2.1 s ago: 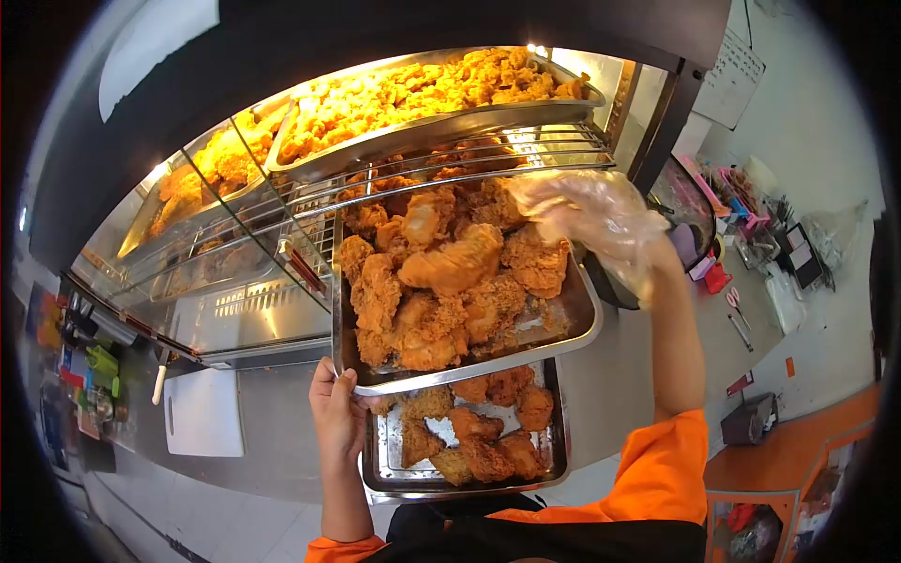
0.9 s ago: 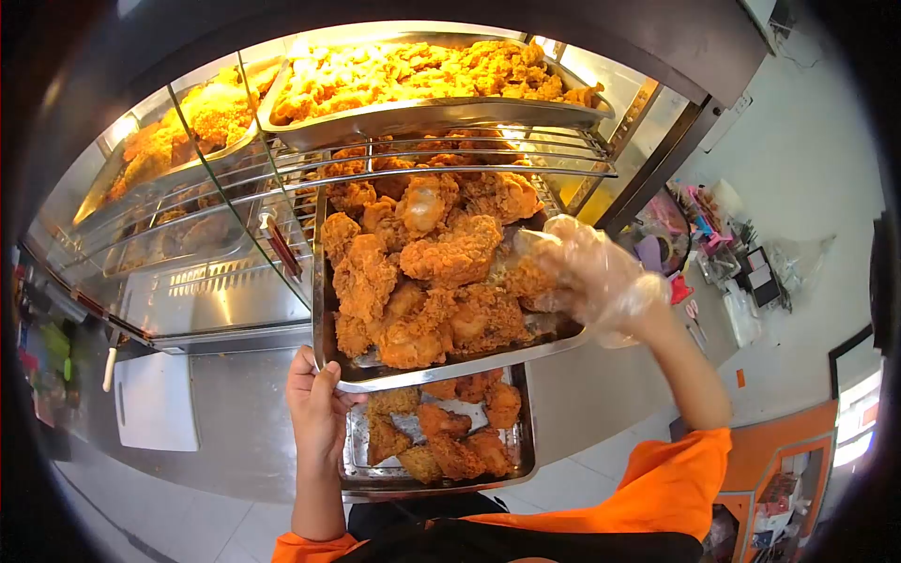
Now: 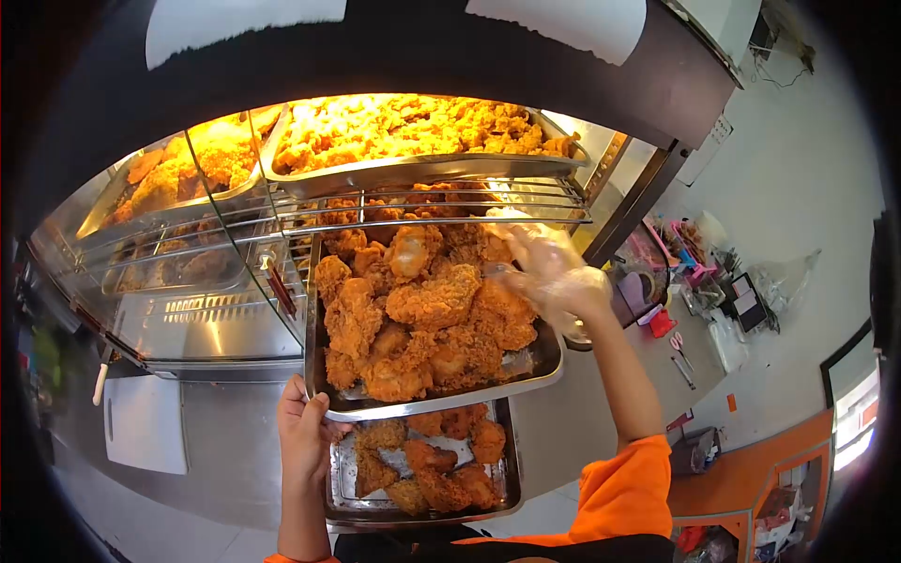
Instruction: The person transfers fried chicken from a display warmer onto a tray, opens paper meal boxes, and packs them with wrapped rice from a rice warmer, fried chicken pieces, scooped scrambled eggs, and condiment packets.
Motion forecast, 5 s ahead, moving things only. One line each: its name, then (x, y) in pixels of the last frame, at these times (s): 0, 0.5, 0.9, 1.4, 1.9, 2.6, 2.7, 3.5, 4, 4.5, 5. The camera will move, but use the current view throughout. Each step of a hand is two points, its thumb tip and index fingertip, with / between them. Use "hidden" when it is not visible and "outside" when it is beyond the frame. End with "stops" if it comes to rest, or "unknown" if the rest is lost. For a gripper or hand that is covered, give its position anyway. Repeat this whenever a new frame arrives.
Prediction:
large steel tray heaped with fried chicken: (427, 298) (428, 296) (428, 298) (421, 295) (417, 297) (429, 302) (426, 307) (402, 304) (406, 299) (407, 301) (389, 312)
chunky fried chicken piece: (496, 245) (568, 271) (508, 259) (511, 262) (511, 262) (511, 262) (511, 262) hidden hidden hidden hidden
long fried chicken piece: hidden hidden hidden hidden (504, 221) (602, 329) (591, 405) (424, 452) (424, 452) hidden hidden
craggy fried chicken piece: hidden hidden hidden hidden hidden hidden hidden hidden (479, 301) (518, 268) (422, 284)
left hand: (322, 392)/(316, 393) (323, 393)/(316, 392) (324, 392)/(315, 390) (326, 395)/(317, 393) (324, 391)/(320, 385) (320, 381)/(317, 371) (323, 378)/(320, 373) (347, 399)/(336, 404) (340, 393)/(326, 403) (335, 419)/(329, 416) (354, 443)/(346, 444)
right hand: (505, 280)/(517, 243) (554, 288)/(584, 259) (518, 273)/(527, 244) (529, 174)/(522, 175) (545, 188)/(531, 182) (624, 325)/(592, 321) (610, 395)/(586, 376) (403, 371)/(398, 303) (514, 294)/(526, 264) (565, 276)/(563, 260) (415, 317)/(419, 283)

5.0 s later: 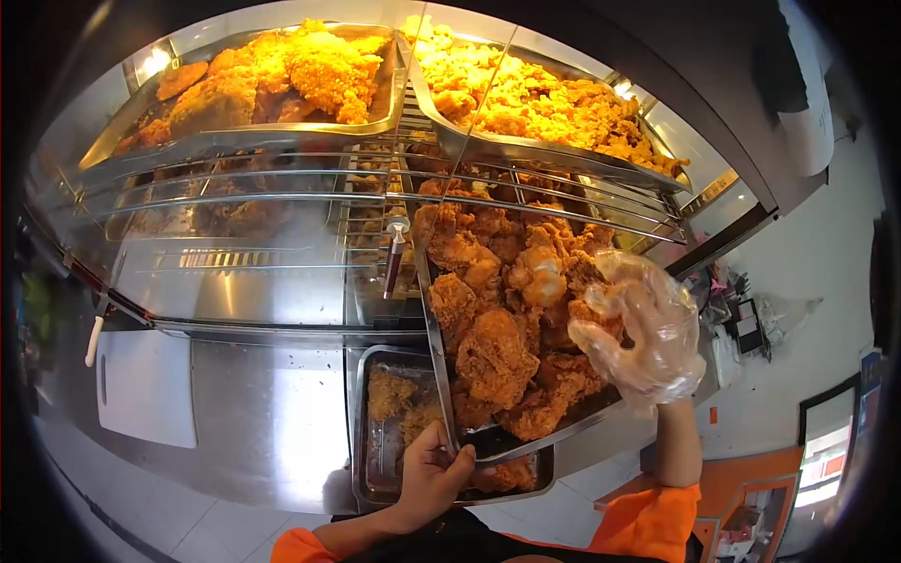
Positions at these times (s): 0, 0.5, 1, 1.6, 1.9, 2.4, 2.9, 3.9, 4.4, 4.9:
large steel tray heaped with fried chicken: (524, 307) (520, 313) (513, 314) (503, 311) (512, 307) (524, 307) (535, 301) (537, 295) stops
fried chicken piece with pale patch: (539, 274) (539, 274) (539, 274) (605, 275) (622, 336) (655, 295) (677, 282) hidden hidden hidden
left hand: (474, 446)/(463, 447) (476, 449)/(474, 436) (474, 447)/(459, 457) (470, 446)/(450, 454) (468, 444)/(451, 452) (448, 433)/(439, 429) (411, 411)/(412, 385) (408, 386)/(399, 388) (407, 376)/(393, 383) (406, 374)/(394, 383)
right hand: (588, 327)/(600, 294) (492, 241)/(496, 235) (510, 267)/(513, 243) (587, 304)/(612, 242) (598, 352)/(629, 292) (651, 324)/(674, 292) (706, 310)/(691, 267) (580, 240)/(581, 217) (615, 246)/(619, 226) (633, 258)/(651, 245)

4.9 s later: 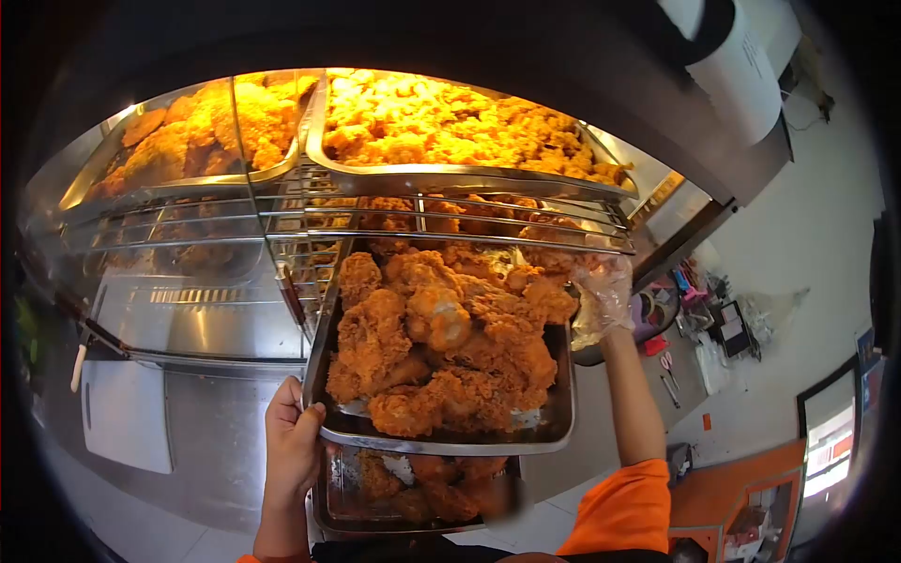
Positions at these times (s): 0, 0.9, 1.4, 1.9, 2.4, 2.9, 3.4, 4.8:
large steel tray heaped with fried chicken: (448, 321) (461, 323) (460, 321) (462, 315) (447, 336) (442, 347) (447, 349) (449, 341)
golden fried chicken drumstick: (563, 253) (626, 431) (437, 425) hidden hidden hidden hidden hidden
left hand: (322, 401)/(309, 409) (336, 384)/(334, 370) (358, 362)/(354, 365) (361, 399)/(354, 395) (368, 474)/(367, 457) (364, 480)/(361, 464) (366, 480)/(361, 464) (355, 473)/(343, 471)
right hand: (574, 275)/(594, 258) (648, 446)/(645, 411) (430, 455)/(425, 444) (488, 464)/(478, 447) (589, 415)/(603, 387) (551, 399)/(573, 357) (468, 292)/(462, 262) (583, 318)/(585, 294)

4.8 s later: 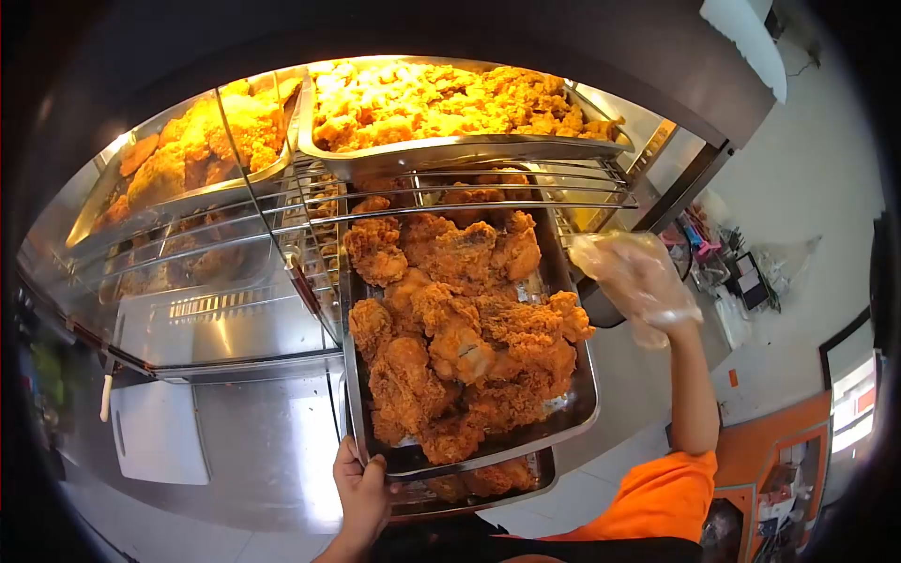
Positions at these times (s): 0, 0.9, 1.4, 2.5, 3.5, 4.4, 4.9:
large steel tray heaped with fried chicken: (462, 312) (464, 320) (466, 313) (463, 305) (463, 263) (444, 223) (444, 223)
steel tray with a few chicken pieces: (458, 476) (458, 476) (458, 476) (458, 476) (458, 476) (444, 442) (430, 449)
sliding glass door with red handle: (190, 253) (190, 253) (190, 253) (190, 253) (190, 253) (190, 253) (202, 282)
large crispy fried chicken piece: (524, 321) (541, 299) (520, 253) (423, 229) (389, 259) hidden hidden
left hand: (383, 454)/(371, 453) (377, 441)/(367, 435) (377, 434)/(366, 428) (393, 415)/(378, 424) (421, 375)/(406, 384) (276, 371)/(272, 357) (356, 307)/(342, 293)
right hand: (591, 275)/(590, 250) (554, 321)/(554, 277) (522, 273)/(538, 237) (423, 298)/(400, 247) (563, 311)/(585, 274) (557, 431)/(563, 421) (534, 436)/(535, 419)

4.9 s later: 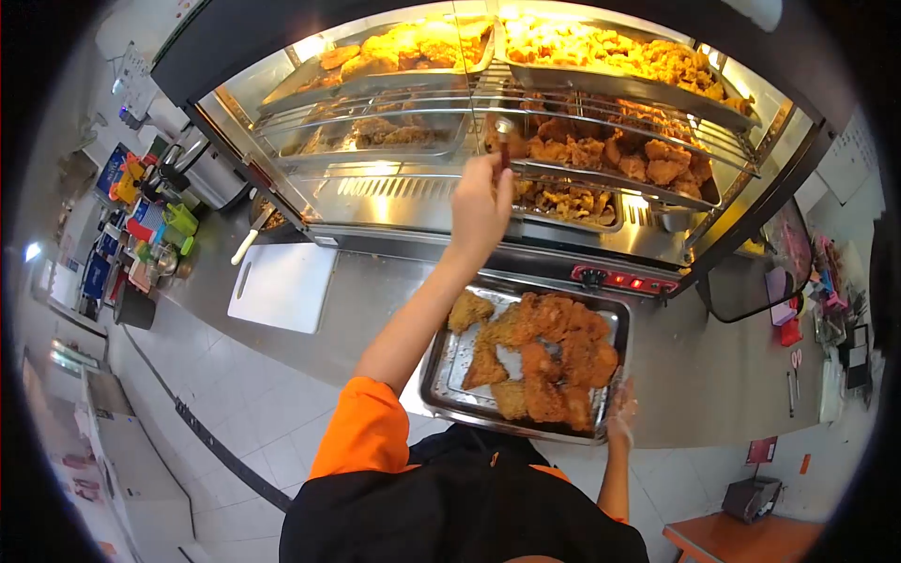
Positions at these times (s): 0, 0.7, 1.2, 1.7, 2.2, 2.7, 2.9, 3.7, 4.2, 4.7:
steel tray with a few chicken pieces: (527, 355) (422, 338) (378, 321) stops
sliding glass door with red handle: (387, 141) (361, 140) (410, 140) (557, 154) (613, 160) (613, 160) (607, 151) stops
second sliding glass door with red handle: (352, 138) (352, 138) (351, 134) (383, 136) (374, 119) (370, 121) (370, 121) (370, 121) (390, 137) (511, 154)
left hand: (509, 172)/(501, 160) (403, 207)/(396, 180) (274, 171)/(244, 166) (312, 169)/(275, 155) (311, 159)/(279, 158) (418, 218)/(390, 195) (434, 215)/(414, 191) (303, 198)/(277, 184) (288, 168)/(287, 161) (331, 201)/(340, 173)
right hand: (621, 387)/(628, 376) (510, 363)/(530, 356) (452, 353)/(461, 350) (685, 258)/(682, 259) (695, 209)/(684, 209) (703, 212)/(694, 210) (699, 209)/(696, 211) (716, 245)/(704, 232) (723, 212)/(736, 225) (667, 241)/(673, 246)

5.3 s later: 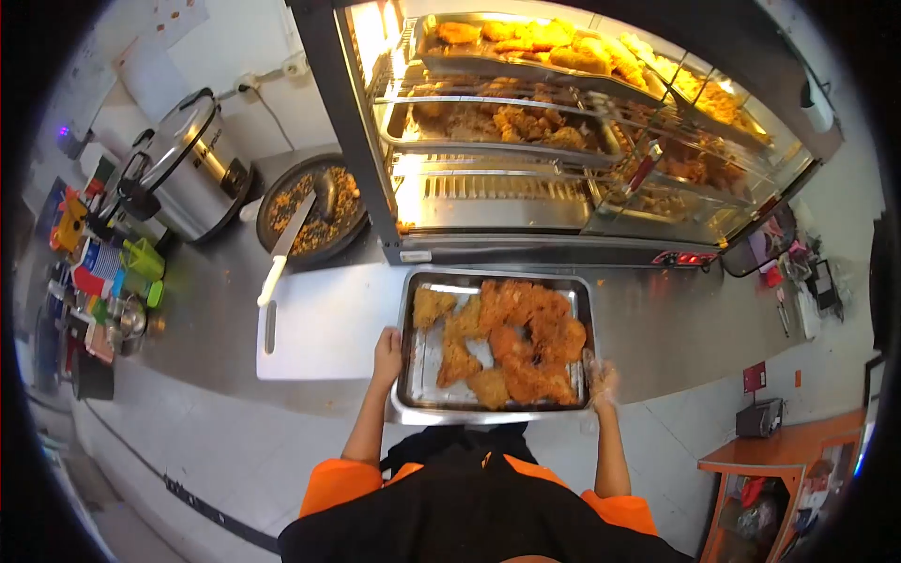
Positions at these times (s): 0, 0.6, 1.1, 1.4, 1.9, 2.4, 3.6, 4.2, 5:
steel tray with a few chicken pieces: (496, 345) (452, 313) (513, 240) (518, 200) (533, 181) (533, 181) hidden hidden hidden
second sliding glass door with red handle: (676, 166) (676, 166) (676, 166) (667, 156) (591, 140) (496, 128) hidden hidden hidden
left hand: (396, 333)/(400, 339) (363, 395)/(369, 394) (464, 331)/(463, 330) (496, 233)/(493, 238) (490, 273)/(474, 263) (341, 399)/(336, 387) (117, 383)/(113, 378) (71, 314)/(71, 309) (113, 244)/(116, 243)
right hand: (591, 362)/(597, 368) (545, 243)/(549, 235) (665, 218)/(663, 191) (648, 187)/(649, 179) (549, 181)/(549, 177) (444, 188)/(450, 175) (86, 316)/(88, 305) (61, 299)/(64, 295) (114, 240)/(118, 237)

